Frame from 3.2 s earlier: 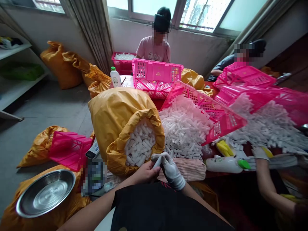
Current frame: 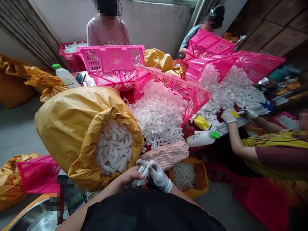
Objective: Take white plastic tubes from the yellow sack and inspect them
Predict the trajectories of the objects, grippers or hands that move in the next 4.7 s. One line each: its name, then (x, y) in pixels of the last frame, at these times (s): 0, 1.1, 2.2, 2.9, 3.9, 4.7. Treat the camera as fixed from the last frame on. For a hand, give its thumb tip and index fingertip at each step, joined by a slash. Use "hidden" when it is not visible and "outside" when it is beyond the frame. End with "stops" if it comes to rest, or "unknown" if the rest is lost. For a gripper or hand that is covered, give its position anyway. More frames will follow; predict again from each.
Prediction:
white plastic tube: (140, 171) (131, 165) (138, 162) hidden hidden hidden
white plastic tube: hidden hidden hidden hidden (130, 162) (138, 162)
left hand: (145, 175)/(145, 179) (134, 167)/(135, 164) (138, 166)/(141, 172) (125, 159)/(128, 154) (132, 163)/(134, 159) (140, 165)/(143, 167)
right hand: (148, 167)/(141, 164) (142, 154)/(141, 148) (144, 153)/(140, 156) unknown

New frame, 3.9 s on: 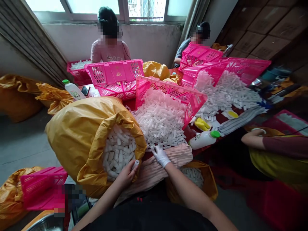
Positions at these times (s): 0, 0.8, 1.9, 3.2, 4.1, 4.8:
white plastic tube: (135, 166) (144, 163) (151, 170) hidden hidden hidden
white plastic tube: hidden hidden hidden (134, 159) (149, 168) (149, 157)
left hand: (137, 166)/(139, 163) (146, 166)/(148, 169) (153, 176)/(152, 177) (137, 160)/(138, 158) (149, 171)/(151, 173) (150, 161)/(152, 161)
right hand: (151, 149)/(151, 150) (147, 157)/(145, 159) (154, 162)/(150, 164) unknown

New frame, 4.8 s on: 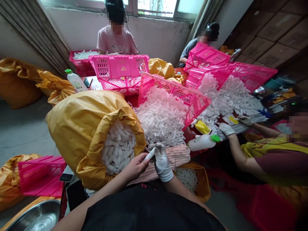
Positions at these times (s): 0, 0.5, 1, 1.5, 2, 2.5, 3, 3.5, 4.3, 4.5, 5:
white plastic tube: (150, 155) (151, 155) (152, 166) hidden hidden hidden hidden hidden hidden hidden hidden
white plastic tube: hidden hidden hidden hidden hidden hidden hidden hidden (138, 151) (145, 155) (153, 157)
left hand: (151, 159)/(152, 159) (152, 159)/(152, 160) (153, 170)/(153, 167) (134, 154)/(133, 155) (135, 151)/(137, 152) (150, 159)/(152, 156) (149, 152)/(153, 164) (125, 150)/(128, 144) (134, 149)/(134, 148) (142, 153)/(143, 151) (152, 158)/(154, 165)
right hand: (154, 148)/(153, 146) (154, 150)/(151, 150) (156, 157)/(157, 160) (160, 157)/(159, 155) (153, 146)/(152, 149) (154, 149)/(154, 149) (153, 148)/(148, 151) (183, 167)/(184, 167) (154, 149)/(149, 149) (153, 152)/(152, 151) (162, 146)/(154, 148)

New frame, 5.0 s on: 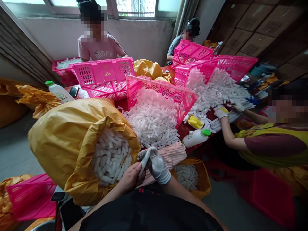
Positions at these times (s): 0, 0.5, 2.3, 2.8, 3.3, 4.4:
right hand: (152, 150)/(145, 152) (166, 163)/(168, 163) (148, 153)/(142, 158) unknown

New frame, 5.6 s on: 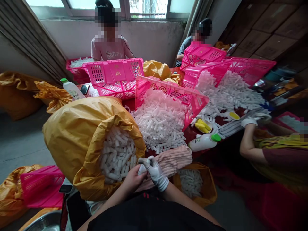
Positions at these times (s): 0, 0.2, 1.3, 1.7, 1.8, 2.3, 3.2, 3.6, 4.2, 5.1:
white plastic tube: (142, 169) (141, 175) (144, 166) (144, 164) (144, 163) hidden hidden hidden hidden hidden
white plastic tube: hidden hidden hidden hidden hidden hidden hidden (140, 163) (147, 176) (147, 177)
white plastic tube: hidden hidden hidden hidden hidden hidden hidden (133, 160) (139, 175) (139, 177)
small white plastic cap: hidden hidden hidden hidden hidden hidden hidden (154, 156) (151, 167) (148, 172)
left hand: (148, 171)/(146, 172) (144, 178)/(143, 176) (145, 170)/(147, 165) (149, 168)/(149, 165) (147, 166)/(148, 169) (135, 170)/(138, 168) (137, 161)/(139, 160) (140, 159)/(142, 158) (148, 179)/(148, 177) (146, 181)/(147, 180)
right hand: (145, 162)/(147, 163) (167, 163)/(167, 164) (145, 152)/(149, 152) (150, 152)/(148, 157) (150, 152)/(145, 158) (178, 165)/(179, 167) (156, 148)/(155, 148) (156, 152)/(154, 153) (149, 162)/(149, 163) (144, 170)/(146, 171)

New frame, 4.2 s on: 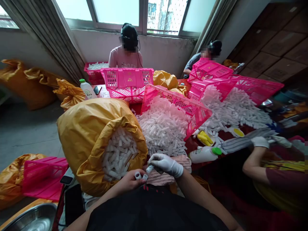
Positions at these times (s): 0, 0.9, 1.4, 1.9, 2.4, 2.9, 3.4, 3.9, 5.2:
white plastic tube: (145, 178) (145, 178) (141, 177) (146, 169) hidden hidden hidden hidden hidden
white plastic tube: (138, 175) (137, 178) (134, 175) (139, 174) (142, 170) (140, 170) (150, 167) (155, 170) hidden
small white plastic cap: (150, 169) (146, 174) (144, 171) (149, 163) hidden hidden hidden hidden hidden
left hand: (146, 180)/(145, 179) (144, 182)/(144, 182) (142, 177)/(142, 179) (148, 177)/(146, 178) (146, 175)/(145, 171) (145, 173)/(143, 172) (154, 169)/(156, 166) (154, 174)/(157, 170) (140, 159)/(139, 155)
right hand: (149, 164)/(148, 166) (143, 171)/(144, 172) (143, 167)/(145, 165) (151, 159)/(148, 163) (177, 175)/(179, 175) (156, 156)/(156, 155) (162, 150)/(163, 146) (153, 162)/(154, 163) (177, 168)/(174, 166)

